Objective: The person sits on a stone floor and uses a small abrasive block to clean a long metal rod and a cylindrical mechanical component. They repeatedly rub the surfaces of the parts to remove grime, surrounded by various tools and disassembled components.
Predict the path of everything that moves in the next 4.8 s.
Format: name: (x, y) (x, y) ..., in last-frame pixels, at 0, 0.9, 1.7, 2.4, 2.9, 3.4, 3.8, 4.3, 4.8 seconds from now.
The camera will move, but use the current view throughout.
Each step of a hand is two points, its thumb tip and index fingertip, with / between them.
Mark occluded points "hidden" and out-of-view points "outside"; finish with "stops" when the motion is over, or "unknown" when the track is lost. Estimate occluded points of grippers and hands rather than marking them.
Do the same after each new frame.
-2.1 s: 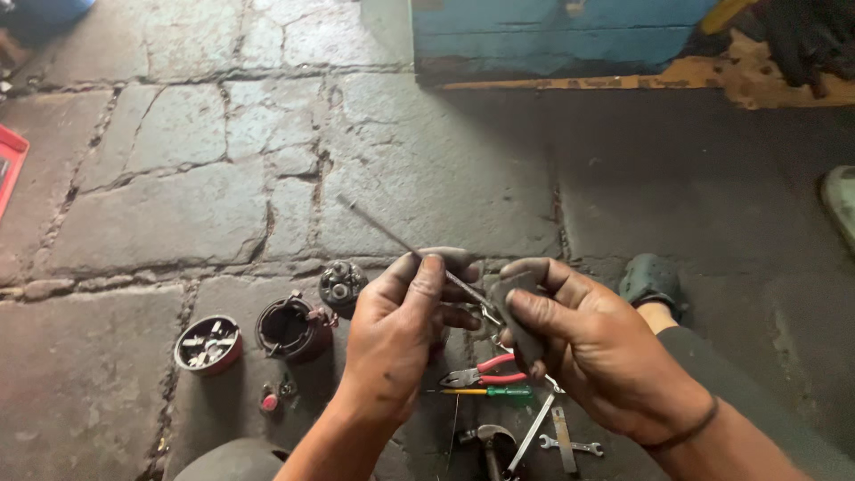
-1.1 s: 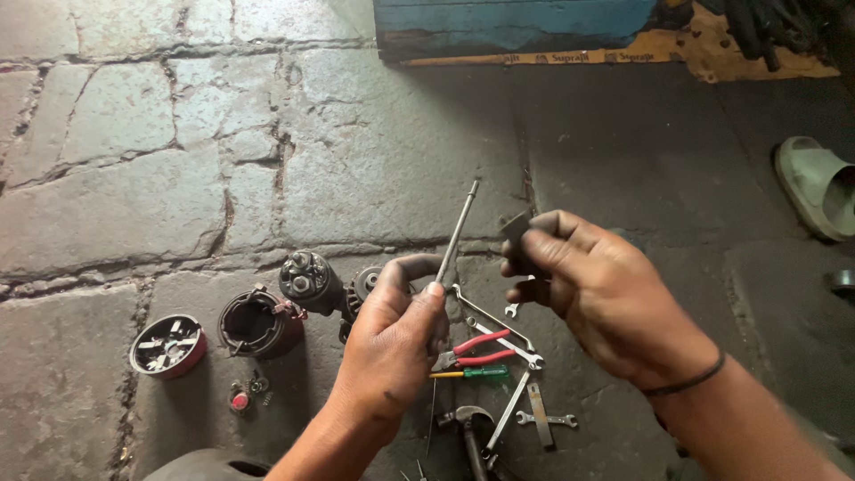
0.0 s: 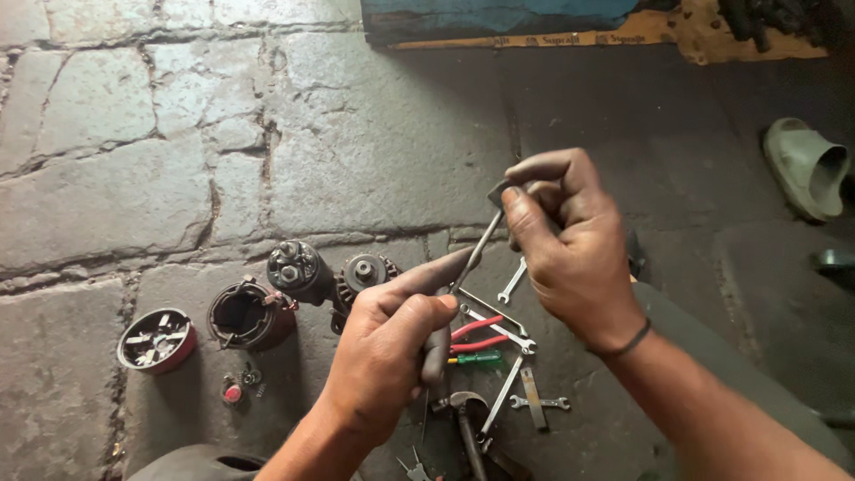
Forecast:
long thin metal rod: (469, 267) (467, 258) (457, 262) (460, 260) (464, 267) (465, 243) (461, 260) (459, 278) (453, 280)
small dark abrasive block: (505, 195) (472, 283) (497, 214) (501, 210) (509, 239) (477, 281) (496, 220) (502, 236) (486, 260)
left hand: (444, 300)/(469, 264) (384, 256)/(475, 266) (377, 253)/(473, 253) (382, 253)/(473, 254) (395, 252)/(475, 257) (388, 254)/(462, 250) (384, 251)/(460, 255) (405, 267)/(468, 270) (404, 265)/(471, 274)
right hand: (506, 192)/(514, 178) (457, 287)/(469, 271) (491, 221)/(508, 203) (494, 212)/(511, 199) (486, 242)/(503, 226) (456, 292)/(461, 270) (484, 218)/(502, 206) (482, 236)/(499, 222) (470, 265)/(478, 248)

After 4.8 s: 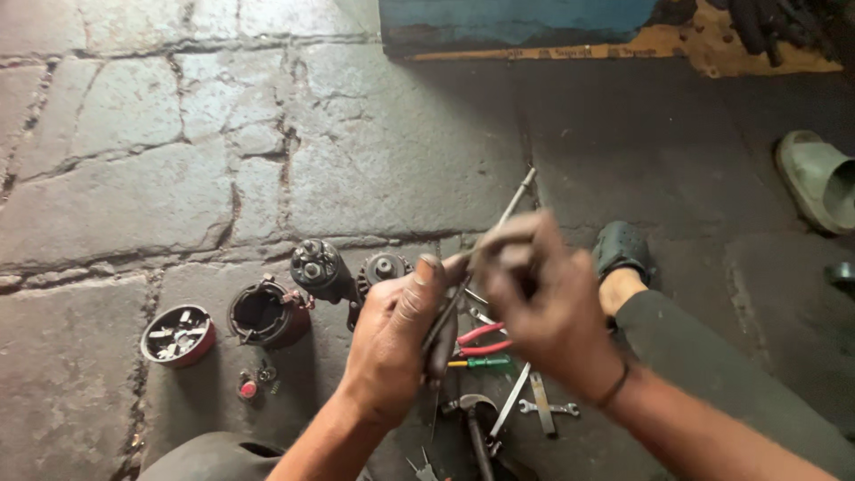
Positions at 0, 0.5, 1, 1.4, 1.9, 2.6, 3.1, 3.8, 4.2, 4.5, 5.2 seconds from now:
long thin metal rod: (468, 277) (473, 262) (479, 257) (474, 266) (476, 269) (482, 266) (487, 261) (471, 266) (471, 266) (474, 262) (558, 261)
small dark abrasive block: (500, 259) (508, 233) (474, 302) (510, 236) (539, 204) (532, 194) (491, 294) (475, 303) (482, 303) (477, 303) (467, 301)
left hand: (424, 260)/(484, 273) (395, 253)/(477, 257) (404, 255)/(482, 257) (432, 274)/(484, 258) (424, 273)/(485, 266) (479, 320)/(493, 267) (464, 310)/(486, 269) (398, 251)/(487, 260) (403, 255)/(493, 262) (406, 254)/(481, 257) (427, 253)/(517, 290)
right hand: (484, 263)/(492, 248) (499, 235)/(517, 220) (457, 308)/(468, 290) (500, 238)/(510, 229) (524, 206)/(540, 196) (523, 195)/(542, 189) (471, 300)/(489, 276) (454, 305)/(471, 283) (453, 305)/(465, 282) (463, 286)/(471, 271) (493, 291)/(487, 287)

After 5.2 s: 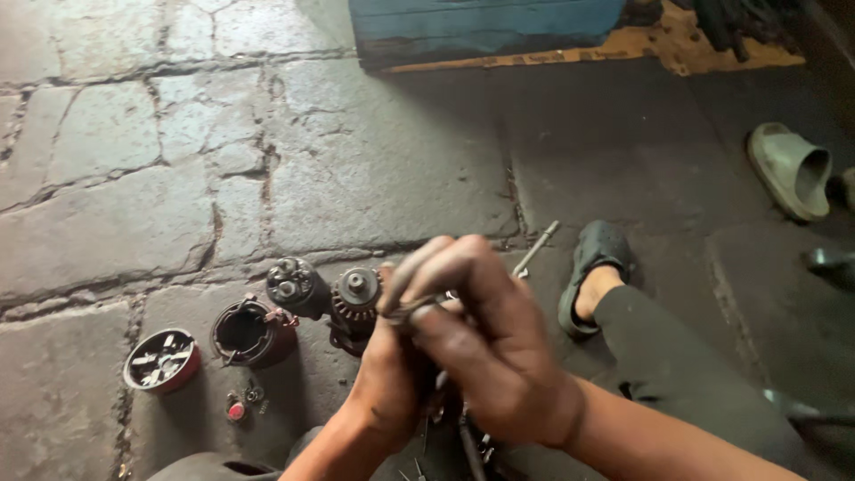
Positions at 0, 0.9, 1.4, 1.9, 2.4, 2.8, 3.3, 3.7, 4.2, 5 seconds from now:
long thin metal rod: (521, 265) (477, 301) (450, 267) (444, 275) (439, 282) (430, 266) (434, 265) (427, 269) stops
small dark abrasive block: (414, 314) (618, 138) (586, 170) (511, 192) (483, 243) (470, 206) (437, 289) (475, 230) (453, 283) (461, 267)
left hand: (391, 265)/(486, 295) (439, 300)/(504, 312) (426, 312)/(465, 282) (414, 311)/(453, 270) (419, 311)/(447, 273) (382, 274)/(438, 265) (334, 256)/(443, 271) (324, 257)/(439, 267) (318, 257)/(455, 280) (325, 266)/(445, 271)
right hand: (439, 303)/(435, 298) (630, 106)/(609, 116) (590, 143)/(575, 157) (520, 192)/(508, 185) (462, 239)/(464, 228) (464, 221)/(465, 213) (430, 280)/(436, 269) (455, 241)/(454, 230) (436, 265)/(442, 256) (440, 263)/(440, 254)

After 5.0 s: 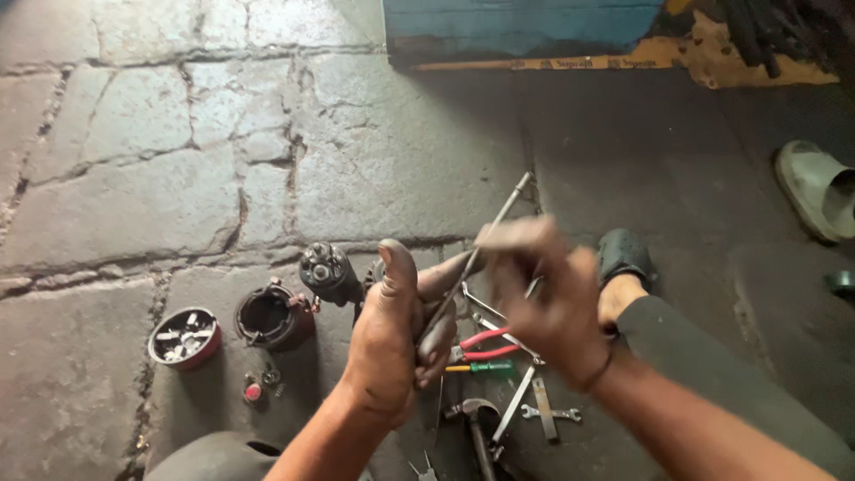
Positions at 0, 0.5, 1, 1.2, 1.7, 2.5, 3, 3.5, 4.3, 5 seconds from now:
small dark abrasive block: (505, 259) (522, 235) (496, 253) (498, 250) (489, 249) (484, 219) (460, 292) (492, 215) (503, 216) (506, 213)
left hand: (380, 248)/(483, 263) (411, 257)/(476, 267) (406, 251)/(463, 265) (401, 254)/(460, 271) (388, 248)/(454, 275) (381, 250)/(442, 291) (384, 250)/(444, 302) (387, 252)/(446, 292) (411, 254)/(448, 307) (421, 259)/(422, 321)
right hand: (484, 255)/(486, 245) (502, 225)/(507, 218) (481, 251)/(485, 241) (484, 242)/(486, 230) (472, 250)/(476, 238) (481, 229)/(487, 221) (457, 275)/(458, 260) (489, 229)/(486, 215) (494, 206)/(496, 198) (499, 204)/(499, 197)

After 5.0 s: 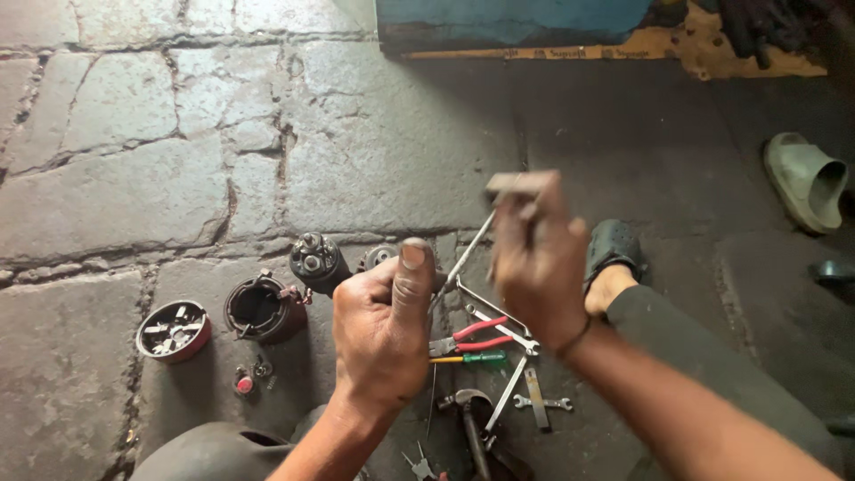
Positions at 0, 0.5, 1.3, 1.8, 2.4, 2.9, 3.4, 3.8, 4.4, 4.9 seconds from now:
long thin metal rod: (470, 247) (458, 265) (471, 248) (489, 238) (473, 258) (467, 270) (471, 259) (476, 259) (472, 250) (479, 251)
small dark abrasive block: (505, 200) (468, 250) (513, 171) (462, 273) (514, 183) (475, 255) (517, 185) (495, 236) (511, 210) (499, 230)
left hand: (419, 248)/(420, 311) (421, 250)/(427, 309) (398, 242)/(447, 287) (401, 233)/(453, 291) (423, 248)/(467, 310) (432, 259)/(429, 331) (419, 254)/(474, 313) (415, 252)/(487, 323) (511, 344)/(467, 342) (509, 340)/(470, 328)
right hand: (497, 191)/(498, 184) (472, 234)/(470, 221) (511, 177)/(508, 173) (468, 249)/(466, 234) (510, 185)/(507, 175) (479, 242)/(477, 229) (509, 186)/(507, 173) (494, 216)/(492, 202) (490, 215)/(488, 195) (488, 231)/(486, 209)

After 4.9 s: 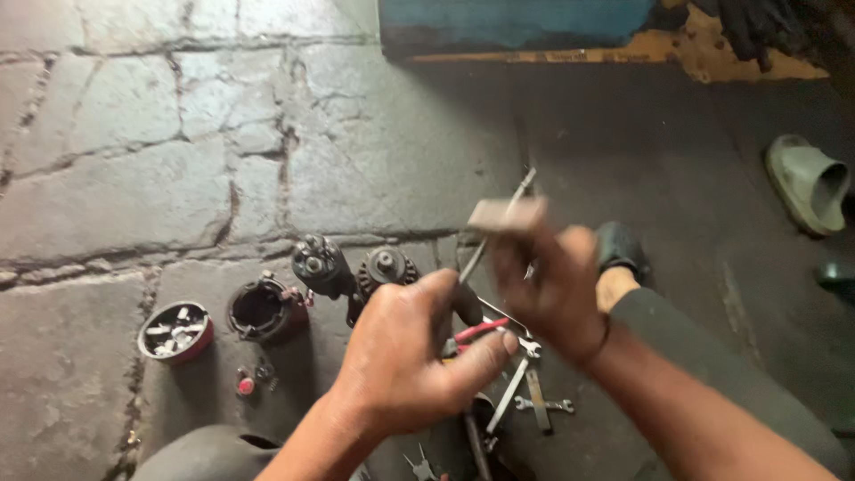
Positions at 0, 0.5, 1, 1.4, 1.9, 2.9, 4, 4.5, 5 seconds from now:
long thin metal rod: (477, 257) (470, 262) (477, 254) (465, 234) (472, 226) (503, 302) (526, 278) (521, 304) (483, 227)
small dark abrasive block: (497, 237) (487, 245) (529, 179) (615, 173) (621, 188) (475, 209) (583, 146) (623, 202) (624, 213)
left hand: (507, 345)/(468, 333) (503, 329)/(473, 329) (497, 323)/(467, 326) (463, 282)/(467, 304) (459, 263)/(470, 293) (504, 314)/(515, 326) (513, 307)/(521, 336) (520, 335)/(503, 360) (449, 242)/(468, 265)
right hand: (486, 237)/(484, 215) (482, 222)/(483, 213) (527, 177)/(526, 171) (612, 150)/(614, 165) (622, 173)/(603, 188) (481, 200)/(498, 199) (581, 136)/(572, 139) (641, 188)/(618, 199) (633, 224)/(626, 212)

